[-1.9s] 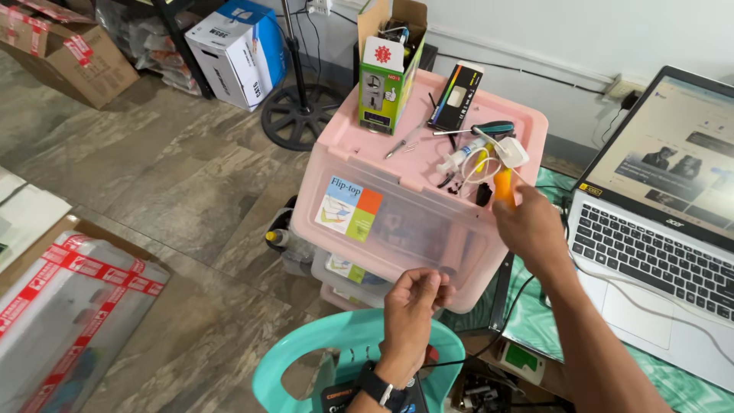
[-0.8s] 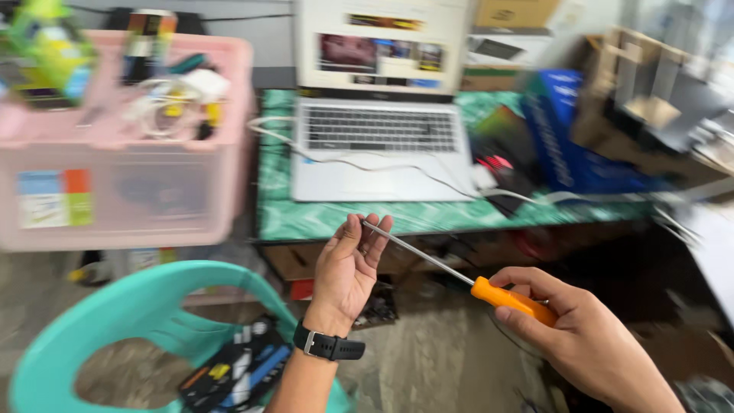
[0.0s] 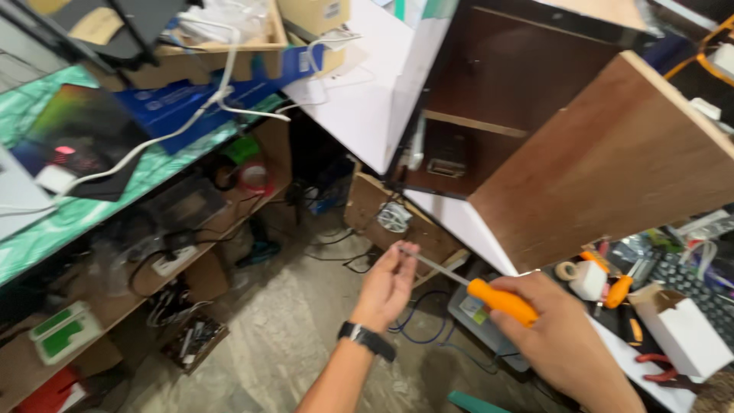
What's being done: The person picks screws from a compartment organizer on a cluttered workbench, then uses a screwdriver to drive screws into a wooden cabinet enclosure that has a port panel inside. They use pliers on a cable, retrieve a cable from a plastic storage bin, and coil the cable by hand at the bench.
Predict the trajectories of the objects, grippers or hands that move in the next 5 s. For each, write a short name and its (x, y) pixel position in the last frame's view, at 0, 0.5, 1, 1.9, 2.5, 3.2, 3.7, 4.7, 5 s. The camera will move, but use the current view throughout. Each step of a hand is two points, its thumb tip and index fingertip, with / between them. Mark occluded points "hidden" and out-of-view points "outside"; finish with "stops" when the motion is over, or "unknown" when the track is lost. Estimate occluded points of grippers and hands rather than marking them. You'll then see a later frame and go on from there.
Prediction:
orange-handled screwdriver: (473, 286) (522, 223) (491, 175) (488, 162) (491, 157) (489, 151) (490, 155) (492, 163) (485, 156)
left hand: (391, 249)/(400, 245) (461, 203)/(470, 200) (461, 210)/(468, 191) (444, 179)/(452, 158) (445, 184)/(466, 158) (457, 184)/(467, 165) (454, 188)/(467, 169) stops
right hand: (493, 313)/(496, 285) (536, 249)/(537, 229) (498, 192)/(499, 178) (505, 173)/(496, 156) (499, 159)/(499, 154) (506, 156)/(505, 154) (497, 152)/(504, 154) (495, 156)/(511, 166) (488, 161)/(490, 148)

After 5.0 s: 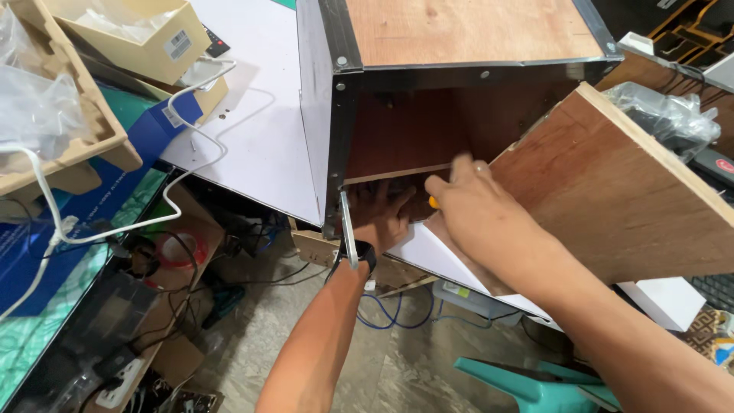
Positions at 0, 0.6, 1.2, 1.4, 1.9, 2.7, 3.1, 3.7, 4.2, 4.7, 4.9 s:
orange-handled screwdriver: (434, 202) (433, 209) (450, 197) (445, 210) (439, 211) (439, 223) (438, 220) (441, 222) (445, 223) (442, 227) (439, 226)
left hand: (405, 215)/(412, 187) (406, 211)/(413, 187) (400, 219)/(411, 188) (401, 219)/(411, 190) (403, 218)/(411, 190) (404, 220)/(413, 190) (401, 221)/(411, 192) (401, 218)/(412, 191) (411, 259)/(394, 225) stops
right hand: (440, 210)/(437, 189) (445, 212)/(450, 200) (454, 216)/(451, 204) (450, 198)/(470, 203) (444, 200)/(463, 212) (443, 237)/(449, 212) (449, 228)/(454, 224) (441, 229)/(458, 222) (467, 242)/(460, 220) (447, 237)/(456, 223) (448, 235)/(457, 229)

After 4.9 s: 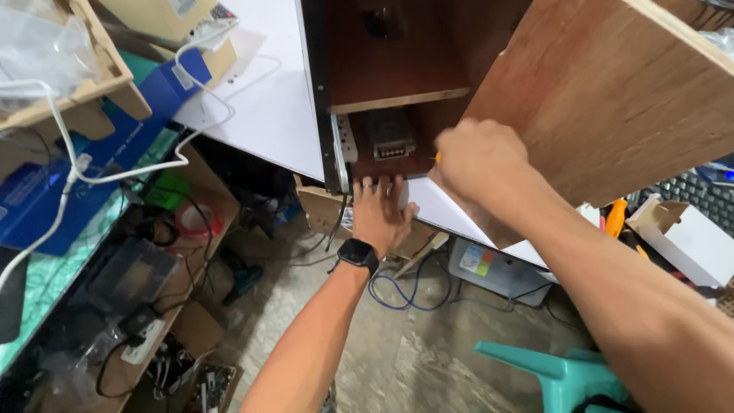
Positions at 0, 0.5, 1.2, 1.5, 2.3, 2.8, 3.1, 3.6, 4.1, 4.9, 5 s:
orange-handled screwdriver: (437, 157) (439, 153) (441, 148) (442, 146) (439, 134) (435, 134) (431, 128) (424, 122) (414, 115) stops
left hand: (414, 205)/(398, 175) (410, 207)/(398, 175) (412, 204)/(398, 174) (412, 206)/(398, 174) (380, 159)/(382, 134) (382, 164)/(381, 137) (381, 155)/(383, 136) (375, 167)/(385, 143) (375, 169)/(383, 143) (375, 153)/(385, 124) (388, 147)/(396, 122)
right hand: (446, 164)/(456, 160) (450, 154)/(447, 151) (445, 156)/(447, 148) (445, 148)/(458, 142) (447, 136)/(446, 117) (448, 143)/(449, 121) (445, 136)/(444, 114) (438, 124)/(434, 101) (427, 113)/(424, 88) (425, 106)/(423, 97) (445, 103)/(419, 103)

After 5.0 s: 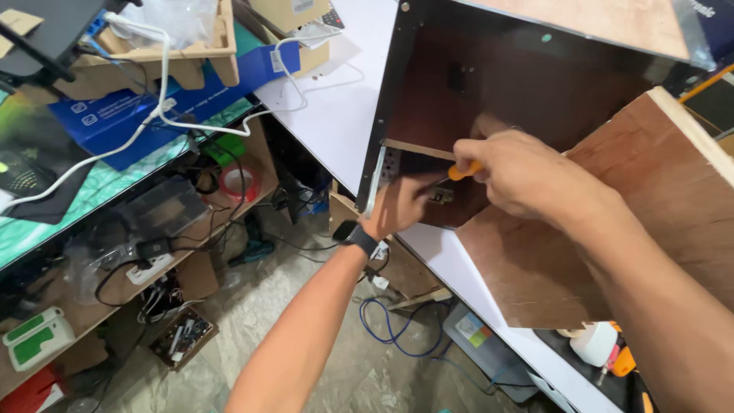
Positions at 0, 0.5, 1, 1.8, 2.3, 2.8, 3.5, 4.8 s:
left hand: (426, 191)/(442, 171) (445, 192)/(445, 178) (448, 192)/(444, 176) (445, 186)/(448, 177) (444, 186)/(452, 175) (448, 193)/(456, 173) (442, 186)/(450, 174) (452, 188)/(458, 177)
right hand: (491, 175)/(466, 165) (463, 157)/(468, 150) (453, 172)/(477, 148) (455, 154)/(493, 158) (467, 172)/(462, 163) (460, 170)/(465, 162) (467, 178)/(467, 155) (475, 172)/(475, 157)

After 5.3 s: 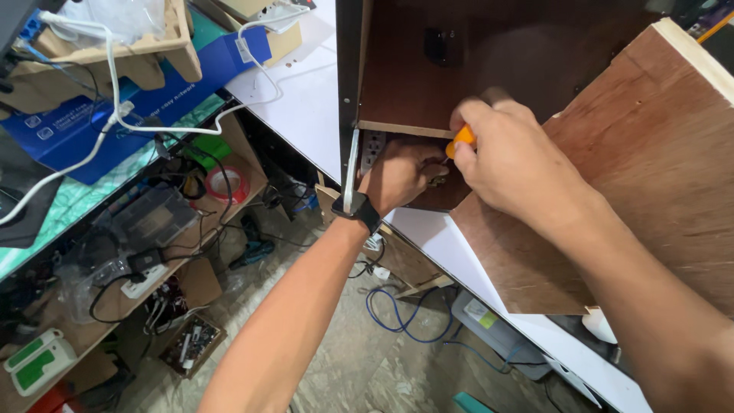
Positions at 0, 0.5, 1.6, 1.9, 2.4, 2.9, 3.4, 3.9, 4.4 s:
right hand: (457, 143)/(458, 127) (457, 148)/(464, 124) (446, 128)/(466, 129) (462, 159)/(458, 145) (457, 145)/(464, 134) (439, 147)/(455, 138) (449, 142)/(461, 130) stops

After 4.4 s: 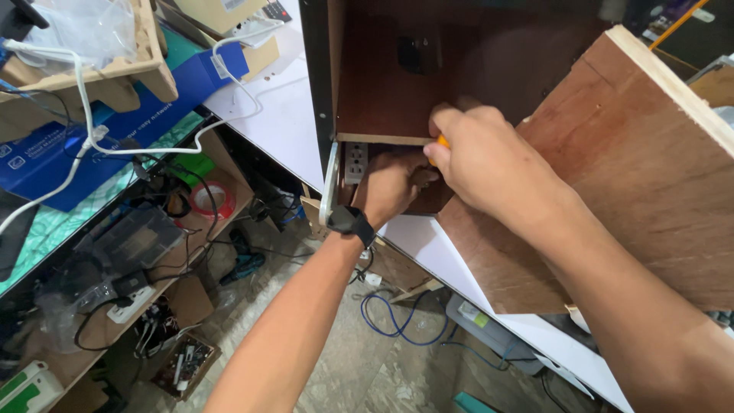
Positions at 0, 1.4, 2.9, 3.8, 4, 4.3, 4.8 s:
orange-handled screwdriver: (437, 151) (434, 161) (529, 358) (667, 338) (669, 331) (663, 322) (648, 329)
left hand: (432, 174)/(434, 163) (435, 178)/(434, 166) (461, 326)/(476, 322) (571, 312)/(580, 290) (570, 310)/(573, 284) (574, 310)/(575, 289) (566, 336)/(581, 330)
right hand: (425, 149)/(442, 133) (427, 139)/(447, 131) (540, 397)/(525, 355) (620, 359)/(651, 343) (607, 352)/(642, 334) (600, 352)/(642, 335) (580, 389)/(607, 370)

